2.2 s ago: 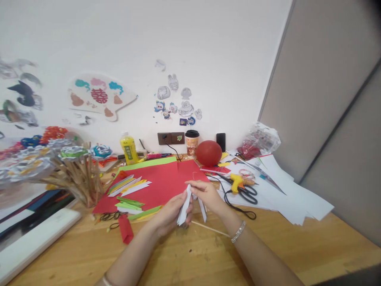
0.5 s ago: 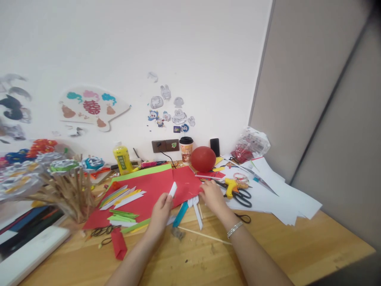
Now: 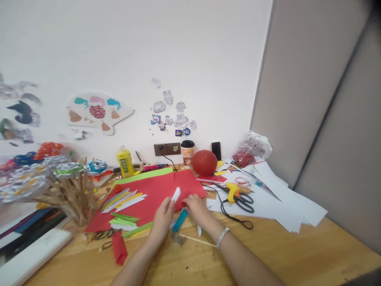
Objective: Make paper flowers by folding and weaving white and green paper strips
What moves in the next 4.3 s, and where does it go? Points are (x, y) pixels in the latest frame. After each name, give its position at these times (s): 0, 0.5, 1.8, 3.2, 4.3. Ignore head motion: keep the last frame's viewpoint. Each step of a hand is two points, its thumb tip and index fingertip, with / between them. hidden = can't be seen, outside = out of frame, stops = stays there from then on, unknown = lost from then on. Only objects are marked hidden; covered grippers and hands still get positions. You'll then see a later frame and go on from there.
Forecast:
bundle of folded white paper strips: (174, 199) (175, 200) (182, 201) (182, 201) (189, 214)
left hand: (177, 200)/(174, 208) (176, 199)/(176, 205) (182, 201)/(180, 204) (181, 203)/(183, 202) (186, 213)/(187, 224)
right hand: (187, 204)/(184, 202) (182, 203)/(182, 214) (182, 203)/(182, 201) (181, 204)/(183, 195) (193, 210)/(195, 215)

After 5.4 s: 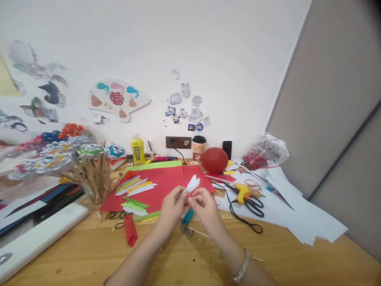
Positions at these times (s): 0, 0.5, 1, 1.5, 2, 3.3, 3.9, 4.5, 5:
bundle of folded white paper strips: (188, 191) (193, 194) (195, 196) (192, 193) (190, 192) (203, 214) (196, 202) (190, 191) (208, 220)
thin dark elastic band: hidden hidden hidden hidden hidden hidden hidden (193, 202) (206, 212)
left hand: (189, 192)/(189, 197) (194, 195)/(194, 203) (196, 197)/(193, 204) (190, 195)/(193, 197) (185, 199)/(191, 194) (201, 214)/(199, 225) (190, 204)/(191, 209) (191, 191)/(188, 200) (209, 220)/(203, 232)
right hand: (189, 199)/(192, 198) (195, 198)/(193, 194) (194, 202)/(193, 204) (194, 197)/(195, 200) (187, 199)/(187, 203) (201, 195)/(202, 200) (188, 197)/(186, 202) (198, 206)/(198, 212) (207, 210)/(208, 211)

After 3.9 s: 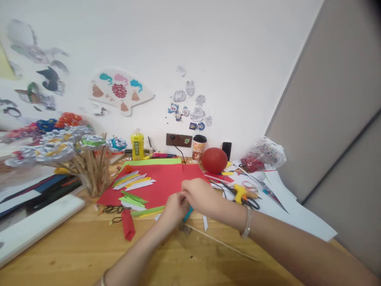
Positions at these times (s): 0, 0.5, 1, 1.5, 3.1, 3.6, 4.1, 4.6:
bundle of folded white paper strips: (196, 199) (191, 188) (207, 217) (198, 189) hidden (194, 193) (197, 194) (203, 198)
thin dark elastic band: hidden (193, 199) (205, 210) hidden hidden (194, 195) (195, 195) (201, 200)
left hand: (190, 201)/(190, 206) (193, 188)/(189, 196) (208, 218)/(202, 229) (192, 200)/(193, 205) (193, 207)/(198, 212) (195, 193)/(192, 204) (195, 196)/(196, 201) (201, 197)/(197, 207)
right hand: (189, 194)/(186, 199) (198, 203)/(197, 210) (206, 207)/(206, 209) (198, 203)/(194, 202) (198, 203)/(197, 205) (201, 201)/(197, 210) (197, 198)/(194, 202) (205, 201)/(201, 209)

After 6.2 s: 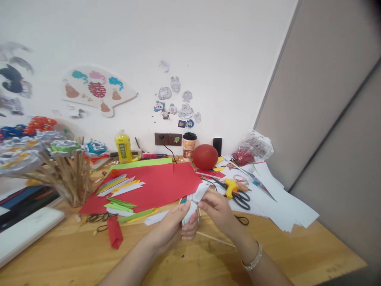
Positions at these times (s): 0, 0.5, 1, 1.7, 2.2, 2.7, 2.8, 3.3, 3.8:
bundle of folded white paper strips: (195, 203) (191, 200) (192, 201) (194, 198) (196, 201) (194, 198) (193, 199) (191, 195) (190, 198)
left hand: (190, 200)/(191, 223) (191, 208)/(182, 224) (192, 203)/(188, 221) (193, 199)/(191, 213) (196, 207)/(199, 209) (193, 202)/(196, 195) (193, 202)/(196, 192) (191, 200)/(194, 197) (190, 200)/(192, 198)
right hand: (198, 202)/(191, 203) (193, 201)/(184, 195) (194, 202)/(187, 199) (194, 198)/(187, 196) (194, 199)/(190, 205) (194, 198)/(189, 202) (193, 198)/(189, 202) (193, 194)/(190, 195) (196, 194)/(195, 185)

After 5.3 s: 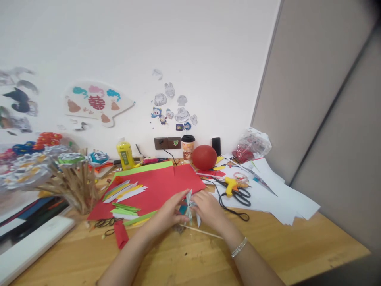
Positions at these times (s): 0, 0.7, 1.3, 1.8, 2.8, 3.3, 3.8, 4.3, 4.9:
bundle of folded white paper strips: (189, 205) (188, 204) (189, 204) (187, 194) (189, 206) (191, 207) (192, 207) (190, 199) (189, 199)
left hand: (189, 218)/(189, 190) (186, 207)/(190, 207) (188, 208)/(189, 210) (187, 199)/(187, 195) (188, 200)/(189, 199) (193, 207)/(196, 205) (194, 208)/(194, 201) (189, 202)/(188, 195) (185, 201)/(186, 197)
right hand: (192, 206)/(189, 203) (190, 205)/(190, 204) (190, 203)/(188, 204) (194, 199)/(190, 192) (192, 199)/(191, 196) (193, 197)/(193, 194) (192, 199)/(192, 197) stops

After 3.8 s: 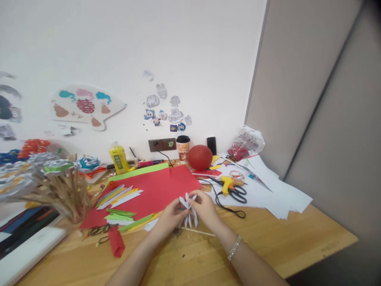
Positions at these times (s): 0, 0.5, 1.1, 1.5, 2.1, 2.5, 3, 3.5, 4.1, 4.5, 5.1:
bundle of folded white paper strips: (189, 208) (186, 201) (185, 200) (186, 201) (187, 221) (186, 220) (184, 213) (184, 211) (183, 212) (184, 211) (189, 202)
left hand: (191, 209)/(191, 202) (185, 203)/(184, 196) (181, 203)/(182, 198) (184, 204)/(184, 202) (190, 213)/(185, 213) (190, 216)/(184, 211) (182, 206)/(178, 203) (182, 210)/(183, 207) (182, 211)/(183, 215) (182, 209)/(182, 214) (186, 205)/(183, 191)
right hand: (189, 200)/(188, 198) (188, 201)/(187, 198) (189, 203)/(186, 199) (190, 203)/(187, 202) (188, 214)/(190, 210) (188, 212)/(190, 208) (184, 221)/(187, 209) (190, 209)/(184, 207) (186, 211)/(184, 210) (186, 207)/(185, 206) (191, 199)/(189, 187)

